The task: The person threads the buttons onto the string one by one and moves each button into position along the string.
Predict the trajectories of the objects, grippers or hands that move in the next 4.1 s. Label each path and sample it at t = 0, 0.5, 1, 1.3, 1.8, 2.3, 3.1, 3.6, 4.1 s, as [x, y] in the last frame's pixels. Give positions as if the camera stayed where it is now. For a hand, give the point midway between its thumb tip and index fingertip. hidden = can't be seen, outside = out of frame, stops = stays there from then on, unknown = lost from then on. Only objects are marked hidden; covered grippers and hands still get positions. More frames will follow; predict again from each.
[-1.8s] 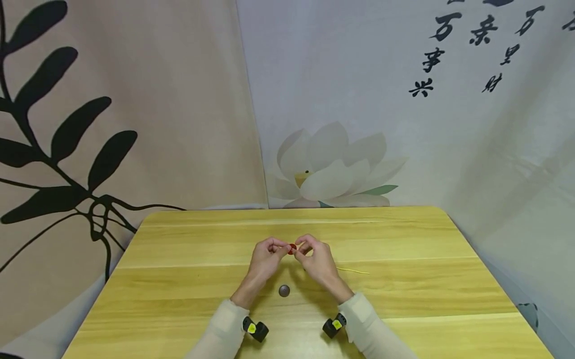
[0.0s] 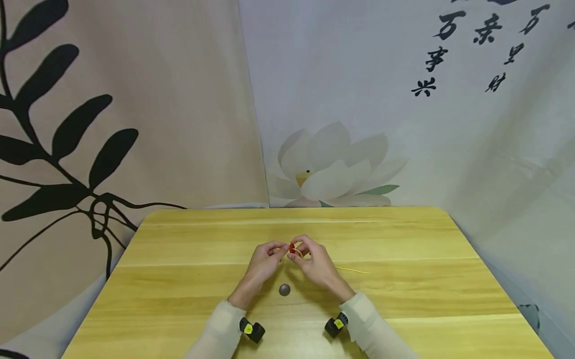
right hand: [284, 250] [284, 250] [285, 250] [285, 251] [287, 252] [288, 252] [290, 252] [293, 253] [296, 255]

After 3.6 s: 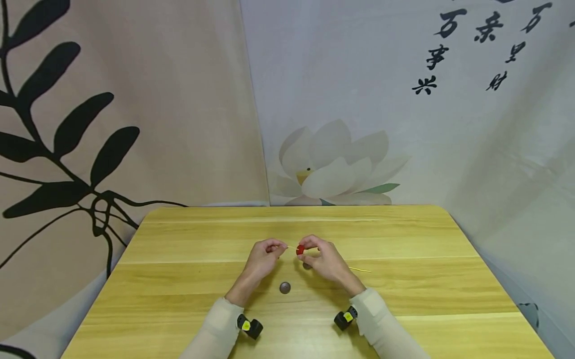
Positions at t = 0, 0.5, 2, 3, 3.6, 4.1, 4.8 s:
red button: [300, 250] [302, 252] [306, 260] [305, 262] stops
yellow string: [310, 250] [310, 253] [302, 259] [301, 260] [299, 255] stops
right hand: [293, 251] [296, 253] [300, 261] [299, 262] [292, 249] [287, 250] [288, 253]

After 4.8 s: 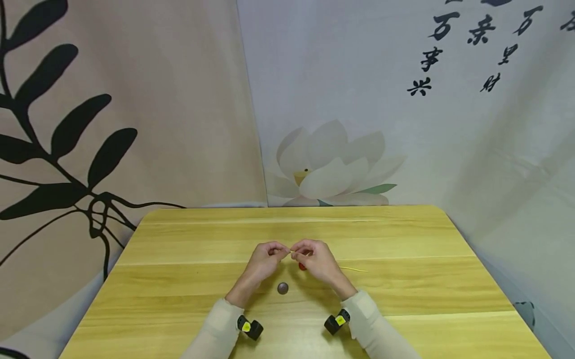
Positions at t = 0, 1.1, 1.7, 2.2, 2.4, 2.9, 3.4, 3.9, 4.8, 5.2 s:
dark brown button: [283, 288] [283, 288] [283, 288] [283, 288] [283, 289] [283, 289] [283, 288] [284, 289] [283, 277] [283, 266]
left hand: [283, 251] [280, 252] [278, 271] [280, 279] [281, 282] [281, 283] [280, 284] [279, 286] [276, 275] [275, 265]
right hand: [286, 253] [292, 251] [296, 244] [297, 244] [299, 245] [300, 246] [300, 246] [300, 247] [296, 243] [295, 244]

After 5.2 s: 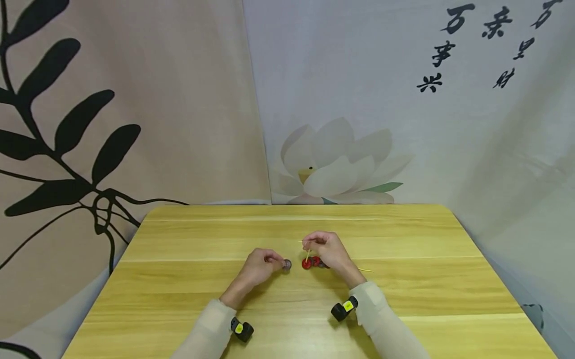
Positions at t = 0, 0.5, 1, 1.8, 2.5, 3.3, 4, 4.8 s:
dark brown button: [287, 264] [284, 252] [285, 248] [288, 246] [290, 245] stops
left hand: [279, 263] [276, 252] [277, 248] [280, 245] [283, 245] stops
right hand: [300, 243] [296, 244] [294, 245] [291, 249] [291, 250] [292, 251] [291, 251] [288, 248]

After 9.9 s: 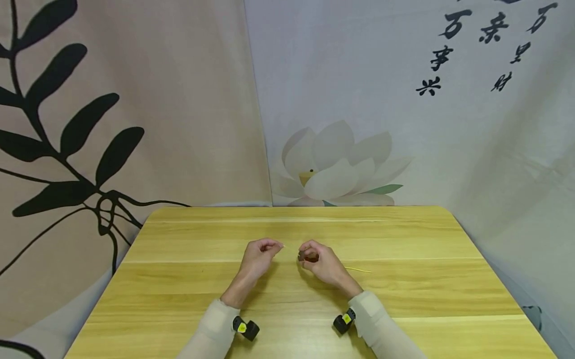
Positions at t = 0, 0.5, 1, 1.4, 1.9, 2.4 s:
left hand: [276, 245] [272, 249] [264, 257] stops

